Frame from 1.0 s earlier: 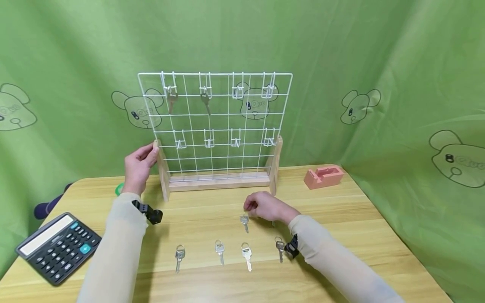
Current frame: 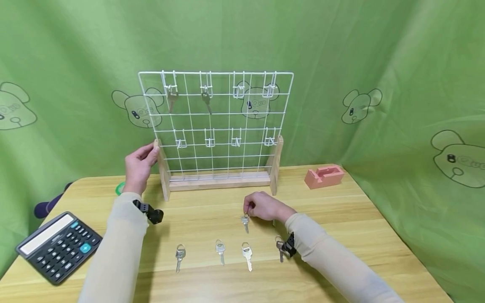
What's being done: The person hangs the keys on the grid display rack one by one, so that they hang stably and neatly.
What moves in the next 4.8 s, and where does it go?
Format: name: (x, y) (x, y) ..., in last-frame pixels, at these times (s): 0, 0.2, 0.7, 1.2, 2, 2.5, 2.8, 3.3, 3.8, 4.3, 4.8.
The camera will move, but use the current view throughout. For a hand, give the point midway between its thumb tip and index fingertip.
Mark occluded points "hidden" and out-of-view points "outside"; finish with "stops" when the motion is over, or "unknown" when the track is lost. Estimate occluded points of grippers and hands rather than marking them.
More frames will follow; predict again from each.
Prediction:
silver key with ring: (246, 222) (245, 221) (245, 215) (243, 209) (242, 205) (241, 202) (241, 197) (241, 188) (242, 180) (242, 177) (243, 172)
right hand: (260, 212) (259, 210) (257, 205) (256, 201) (255, 196) (254, 192) (254, 187) (254, 180) (256, 172) (255, 167) (256, 162)

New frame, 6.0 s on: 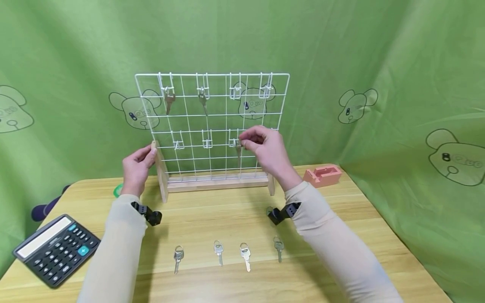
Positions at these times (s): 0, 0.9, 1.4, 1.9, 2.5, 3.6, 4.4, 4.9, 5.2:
silver key with ring: (239, 151) (238, 134) (237, 126) (238, 117) (240, 105) (239, 102) stops
right hand: (253, 141) (253, 122) (252, 114) (253, 105) (254, 95) (253, 94) (258, 120) (262, 139) (265, 147)

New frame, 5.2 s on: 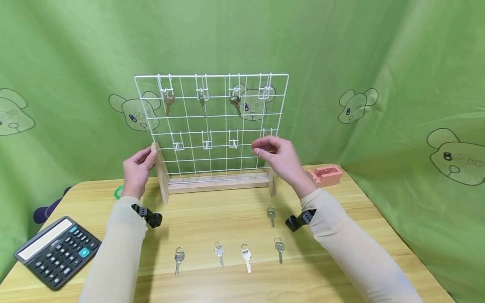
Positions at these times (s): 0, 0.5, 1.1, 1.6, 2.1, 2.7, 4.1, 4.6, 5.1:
right hand: (265, 148) (271, 163) (277, 176) (280, 186) (283, 195) (285, 203) stops

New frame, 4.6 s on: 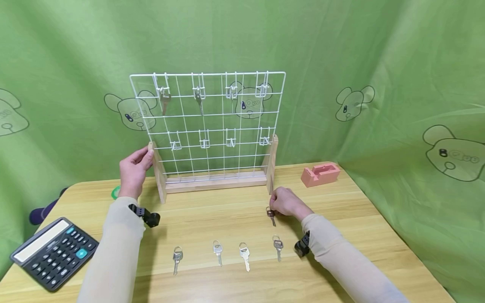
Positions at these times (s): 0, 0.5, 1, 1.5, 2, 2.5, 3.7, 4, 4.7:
silver key with ring: (271, 215) (271, 215) (269, 211) (268, 208) (267, 202) (267, 199) (267, 189) (267, 186) (266, 177)
right hand: (284, 205) (282, 204) (282, 201) (280, 198) (280, 194) (281, 190) (280, 181) (280, 177) (278, 168)

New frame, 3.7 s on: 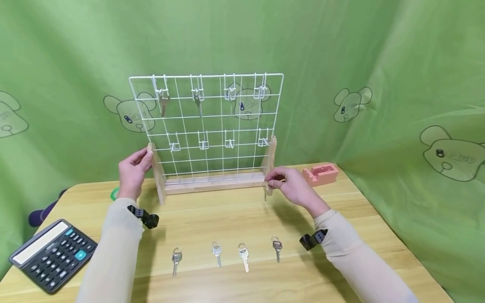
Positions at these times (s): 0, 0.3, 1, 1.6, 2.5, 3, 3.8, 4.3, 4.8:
silver key with ring: (266, 189) (265, 187) (264, 177) (262, 171) (264, 157) (265, 149) (264, 135) (265, 127) (266, 116)
right hand: (279, 181) (279, 177) (277, 169) (274, 161) (278, 146) (279, 139) (277, 124) (280, 114) (282, 103)

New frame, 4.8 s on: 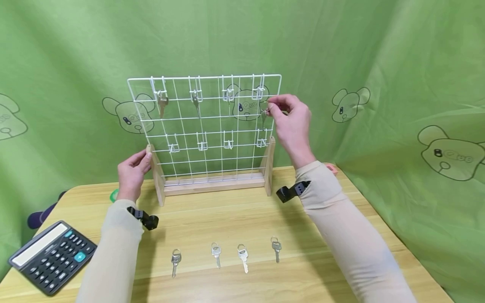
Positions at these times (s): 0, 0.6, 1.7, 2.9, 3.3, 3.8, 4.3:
silver key with ring: (264, 117) (264, 107) (262, 101) stops
right hand: (280, 103) (281, 94) (281, 91) (253, 165) (231, 192) (207, 220) (194, 236)

